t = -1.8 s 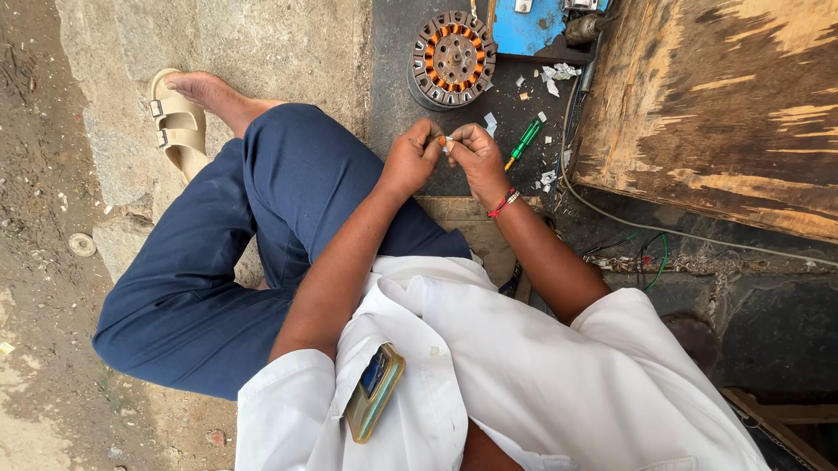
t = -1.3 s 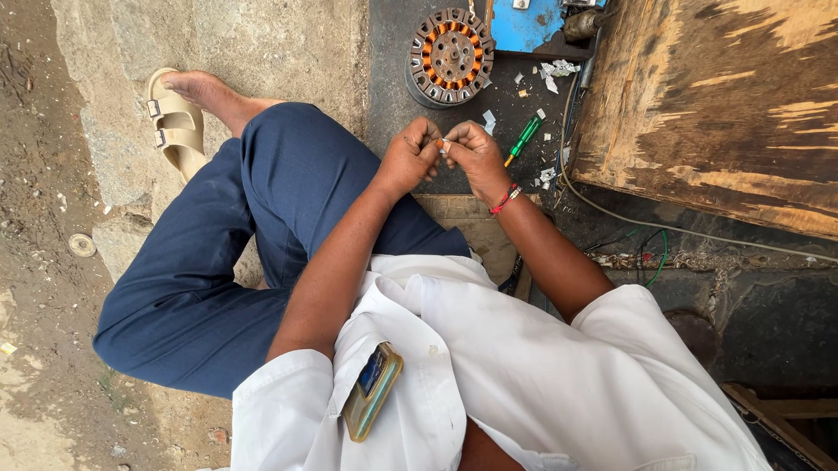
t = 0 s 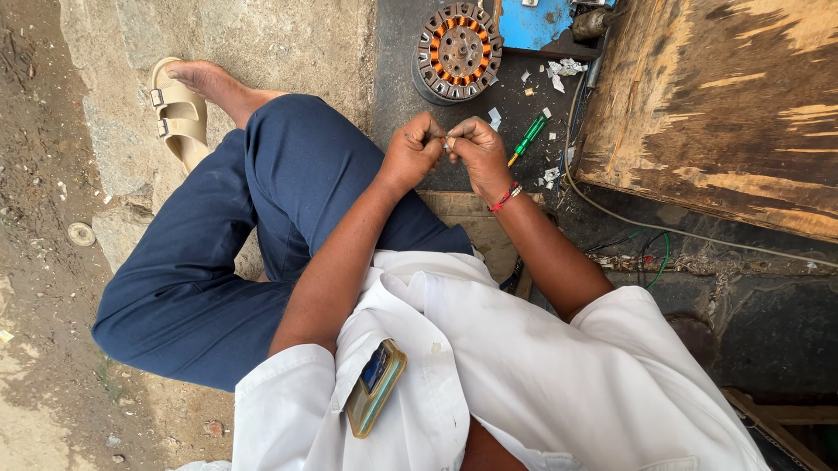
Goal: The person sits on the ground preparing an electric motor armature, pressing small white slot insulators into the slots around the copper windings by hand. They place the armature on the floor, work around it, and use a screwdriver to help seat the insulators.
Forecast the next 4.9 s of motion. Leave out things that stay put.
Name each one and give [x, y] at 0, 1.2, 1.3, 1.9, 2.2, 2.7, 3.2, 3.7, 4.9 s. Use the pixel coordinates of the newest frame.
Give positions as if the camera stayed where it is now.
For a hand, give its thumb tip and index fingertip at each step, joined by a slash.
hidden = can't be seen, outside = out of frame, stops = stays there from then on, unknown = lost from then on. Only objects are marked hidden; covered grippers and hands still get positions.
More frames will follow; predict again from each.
left hand: [444, 138]/[437, 141] [439, 140]/[441, 137] [439, 144]/[440, 139] [438, 140]/[440, 144] [439, 137]/[437, 143] [439, 133]/[436, 140] [442, 139]/[436, 141] [444, 135]/[439, 138] [452, 141]/[455, 140]
right hand: [451, 139]/[453, 135] [450, 151]/[452, 146] [450, 153]/[452, 147] [445, 157]/[451, 150] [442, 158]/[445, 149] [442, 153]/[444, 147] [444, 154]/[447, 149] [448, 144]/[450, 142] [456, 142]/[461, 135]

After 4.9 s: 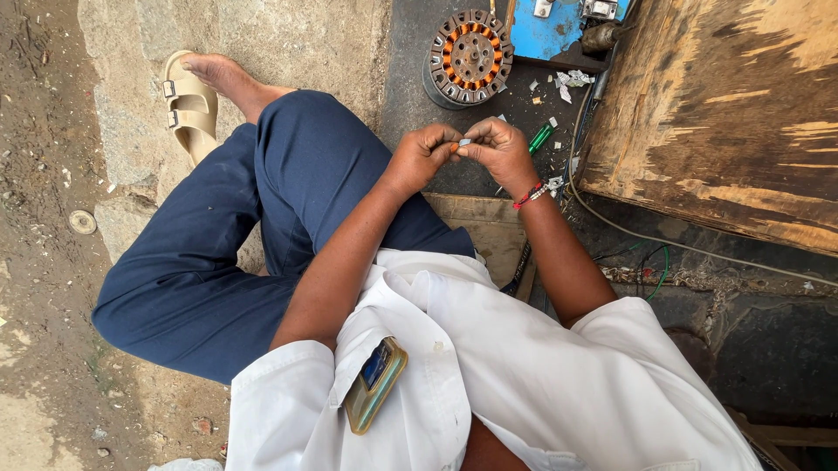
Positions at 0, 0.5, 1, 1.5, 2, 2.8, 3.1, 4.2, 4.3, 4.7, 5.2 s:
small white slot insulator: [465, 141] [466, 144] [465, 140] [464, 137] [504, 100] hidden hidden hidden hidden hidden hidden
left hand: [458, 146]/[461, 145] [459, 147]/[459, 146] [458, 144]/[460, 145] [459, 144]/[458, 141] [460, 140]/[458, 127] [463, 134]/[460, 126] stops
right hand: [462, 147]/[467, 140] [464, 149]/[469, 142] [469, 145]/[467, 138] [469, 141]/[467, 134] [505, 105]/[507, 99] [507, 87]/[503, 81] [512, 80]/[502, 83] [514, 79]/[504, 82] [514, 79]/[506, 84] [505, 84]/[497, 81] [500, 85]/[502, 79]

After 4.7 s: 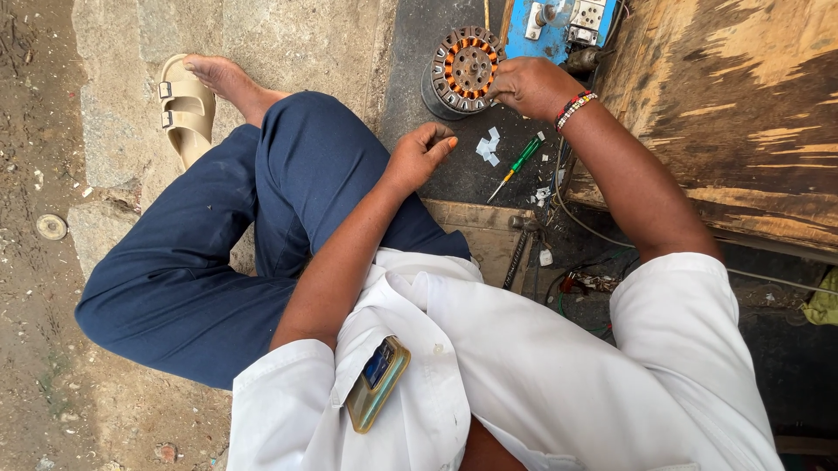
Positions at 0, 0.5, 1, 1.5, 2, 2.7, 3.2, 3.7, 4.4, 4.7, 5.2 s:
right hand: [495, 100]/[488, 97] [491, 101]/[492, 96] [494, 101]/[498, 91] [492, 103]/[495, 96] [488, 113]/[490, 93] [499, 102]/[490, 92] [491, 101]/[488, 92] [491, 103]/[488, 95] [485, 117]/[487, 94] [503, 110]/[508, 81] [527, 137]/[527, 130]

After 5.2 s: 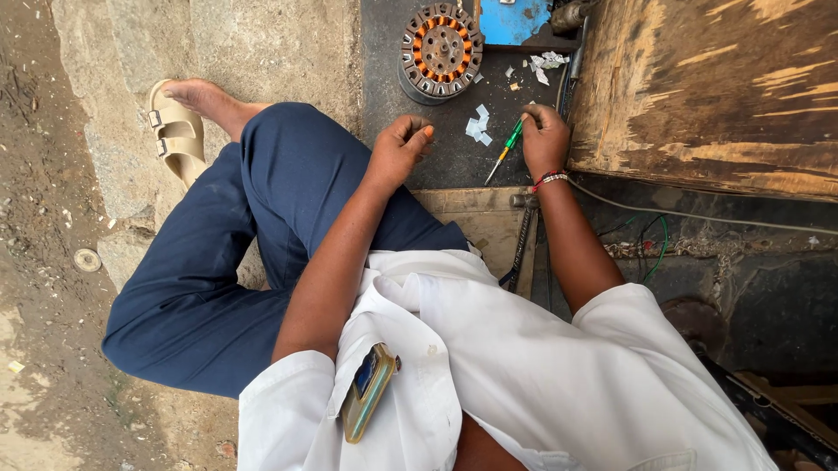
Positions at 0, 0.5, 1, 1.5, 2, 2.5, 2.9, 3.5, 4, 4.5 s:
small white slot insulator: [482, 111] [482, 111] [473, 114] [447, 129] [437, 139] stops
left hand: [433, 126]/[433, 128] [430, 124]/[429, 128] [433, 126]/[433, 130] [434, 126]/[440, 143] [433, 139]/[438, 143] [433, 141]/[432, 150] [434, 140]/[436, 148] [436, 138]/[437, 146] [434, 136]/[437, 141] [434, 140]/[431, 142]
right hand: [522, 107]/[522, 100] [475, 108]/[485, 106] [464, 109]/[472, 110] [452, 131]/[453, 124] [443, 149]/[441, 144] [472, 80]/[483, 79] [464, 82]/[467, 83] [458, 78]/[461, 78] [460, 122]/[451, 125] [446, 132]/[441, 135]

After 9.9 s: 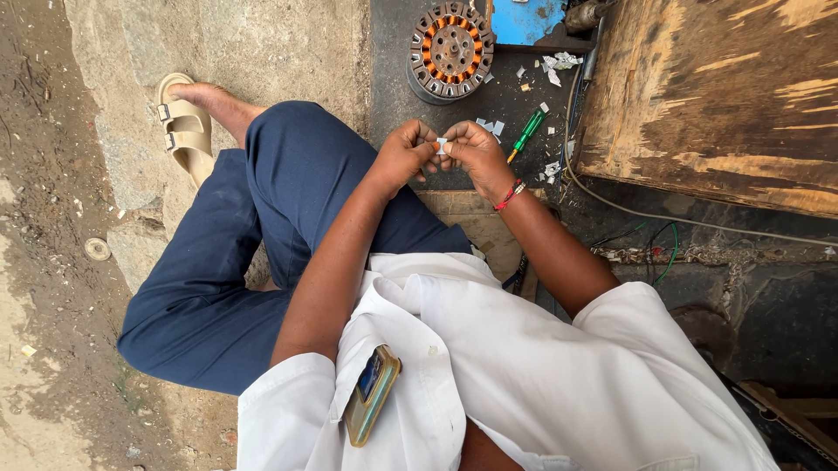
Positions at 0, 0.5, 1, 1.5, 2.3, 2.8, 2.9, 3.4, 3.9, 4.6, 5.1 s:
right hand: [447, 144]/[446, 139] [444, 149]/[447, 146] [439, 157]/[439, 150] [439, 163]/[438, 152] [442, 158]/[446, 153] [446, 172]/[448, 161] [444, 169]/[448, 160] [443, 165]/[450, 159] [441, 160]/[448, 154] stops

